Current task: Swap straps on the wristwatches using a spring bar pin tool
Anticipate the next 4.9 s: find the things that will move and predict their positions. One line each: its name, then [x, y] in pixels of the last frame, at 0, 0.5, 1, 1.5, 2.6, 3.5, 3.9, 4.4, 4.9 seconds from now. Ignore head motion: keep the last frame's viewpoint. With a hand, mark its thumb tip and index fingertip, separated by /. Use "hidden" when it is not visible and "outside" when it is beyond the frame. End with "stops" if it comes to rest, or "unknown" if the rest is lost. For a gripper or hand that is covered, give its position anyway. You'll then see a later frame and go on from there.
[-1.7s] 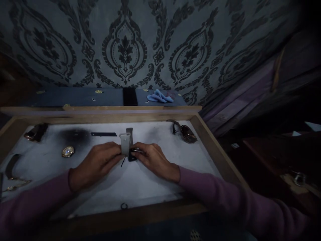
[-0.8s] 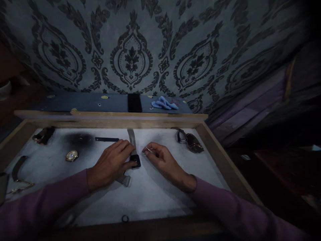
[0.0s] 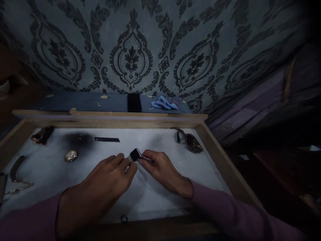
gray watch strap with holes: [134, 160] [137, 183] [136, 182] [136, 182] [136, 185] stops
left hand: [122, 175]/[129, 178] [135, 162]/[144, 159] [138, 167]/[140, 150] [139, 168]/[140, 150] [138, 170]/[139, 153] stops
right hand: [139, 159]/[140, 165] [139, 161]/[139, 163] [140, 162]/[141, 163] [142, 163]/[135, 163] [145, 143]/[142, 150] [145, 148]/[141, 155] [142, 153]/[139, 158] [142, 153]/[142, 157] [142, 154]/[143, 158]

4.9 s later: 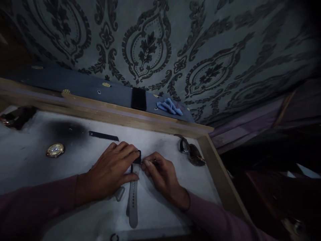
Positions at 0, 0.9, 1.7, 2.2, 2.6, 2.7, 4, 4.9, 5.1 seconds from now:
black square smartwatch body: [137, 157] [137, 157] [137, 157] [137, 157] [137, 157] [137, 157] [137, 156] [143, 159] [145, 159]
gray watch strap with holes: [133, 197] [134, 197] [134, 197] [134, 197] [134, 196] [133, 196] [133, 196] [123, 195] [117, 196]
thin metal spring bar tool: [143, 163] [143, 163] [143, 163] [142, 163] [144, 162] [144, 162] [141, 162] [150, 160] [156, 160]
left hand: [138, 177]/[139, 160] [136, 177]/[139, 160] [136, 176]/[139, 160] [135, 176]/[139, 160] [136, 176]/[138, 161] [136, 176]/[138, 161] [138, 176]/[139, 160] [137, 169]/[138, 161] [137, 170]/[130, 169]
right hand: [145, 161]/[144, 166] [144, 161]/[143, 168] [143, 163]/[142, 169] [142, 164]/[140, 170] [144, 160]/[143, 167] [144, 160]/[144, 166] [141, 162]/[142, 170] [139, 163]/[142, 166] [142, 162]/[143, 166]

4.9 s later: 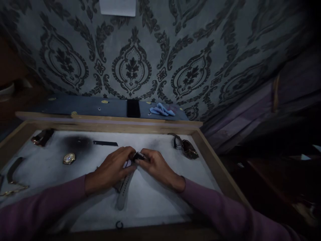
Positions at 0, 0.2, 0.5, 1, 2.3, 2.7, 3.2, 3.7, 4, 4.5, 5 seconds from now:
black square smartwatch body: [138, 157] [139, 156] [139, 155] [137, 158] [138, 162] [138, 163] [138, 163] [138, 163] [138, 162] [141, 166] [141, 163]
gray watch strap with holes: [124, 188] [119, 189] [110, 182] [109, 189] [100, 176] [98, 177] [89, 178] [80, 178] stops
thin metal spring bar tool: [142, 156] [144, 154] [145, 152] hidden [145, 154] [131, 146] [130, 145] [133, 147] stops
left hand: [134, 166]/[134, 160] [134, 167]/[128, 167] [134, 163]/[126, 167] [138, 167]/[130, 174] [103, 167]/[108, 162] [95, 172]/[99, 174] [110, 183]/[111, 189] [129, 165]/[133, 165] [134, 164]/[135, 164] [134, 167]/[136, 170] [136, 169]/[135, 170]
right hand: [134, 160]/[138, 163] [134, 158]/[138, 162] [136, 154]/[136, 159] [135, 158]/[136, 166] [139, 158]/[140, 154] [132, 147]/[128, 148] [133, 146]/[128, 145] [148, 159]/[144, 159] [143, 161]/[140, 160] [141, 173]/[140, 166] [136, 172]/[139, 169]

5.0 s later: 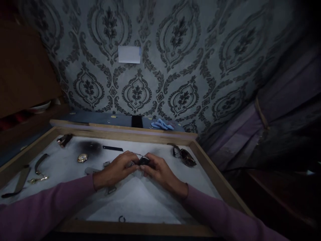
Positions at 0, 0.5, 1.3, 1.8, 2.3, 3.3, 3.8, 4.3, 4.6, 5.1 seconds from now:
black square smartwatch body: [144, 161] [144, 155] [133, 169] [132, 168] [138, 165] [136, 170] [134, 172] [136, 164] [136, 164] [139, 166]
gray watch strap with holes: [92, 171] [92, 171] [106, 163] [117, 157] [125, 160] [129, 170] [127, 168] [126, 165] [127, 164] [116, 181]
left hand: [139, 166]/[139, 168] [132, 154]/[134, 157] [112, 180]/[111, 178] [124, 160]/[121, 161] [129, 162]/[123, 169] [129, 171]/[124, 179] [126, 172]/[124, 180] [129, 165]/[125, 176] [126, 158]/[124, 170] [133, 165]/[127, 175]
right hand: [139, 165]/[142, 166] [140, 157]/[141, 161] [128, 170]/[131, 172] [127, 171]/[129, 171] [133, 168]/[134, 170] [133, 171]/[132, 175] [132, 175]/[130, 178] [133, 166]/[130, 166] [135, 159]/[130, 164] [138, 156]/[136, 166]

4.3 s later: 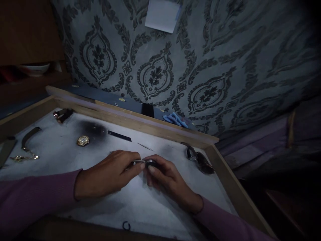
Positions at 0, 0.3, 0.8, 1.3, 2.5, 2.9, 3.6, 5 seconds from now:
black square smartwatch body: [151, 163] [152, 164] [157, 168] [162, 174] [164, 175] stops
gray watch strap with holes: [137, 162] [140, 162] [127, 186] [131, 189] [158, 185] [157, 183] [154, 181] [162, 182]
left hand: [144, 164]/[136, 176] [143, 154]/[137, 169] [155, 169]/[142, 178] [160, 171]/[147, 178] [171, 181]/[155, 185] [167, 184]/[155, 188] [166, 185]/[157, 194] [175, 181]/[160, 192]
right hand: [148, 166]/[142, 163] [155, 159]/[144, 162] [160, 156]/[152, 166] [159, 163]/[156, 169] [161, 153]/[156, 170] [161, 151]/[156, 169] [164, 155]/[157, 174] [167, 153]/[158, 174]

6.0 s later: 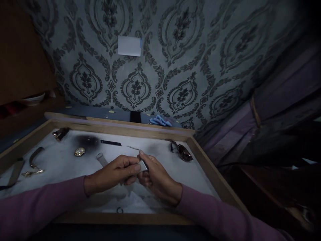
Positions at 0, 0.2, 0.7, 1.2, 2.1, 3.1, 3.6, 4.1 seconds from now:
black square smartwatch body: [143, 163] [144, 159] [136, 159] [134, 158] [133, 157] [130, 165] [130, 174] [131, 185]
gray watch strap with holes: [139, 167] [128, 162] [134, 137] [131, 138] [143, 154] hidden hidden hidden
gray watch strap with buckle: [102, 160] [102, 160] [102, 160] [102, 160] [104, 170] [110, 164] [115, 165] [110, 177]
left hand: [145, 165]/[139, 178] [138, 155]/[133, 162] [121, 132]/[130, 131] [135, 161]/[138, 159] [109, 176]/[110, 170] [118, 151]/[115, 147] [116, 159]/[120, 153] [123, 179]/[118, 176]
right hand: [138, 148]/[140, 161] [141, 148]/[139, 160] [136, 154]/[134, 159] [137, 151]/[130, 162] [136, 154]/[138, 160] [131, 161]/[131, 168] unknown

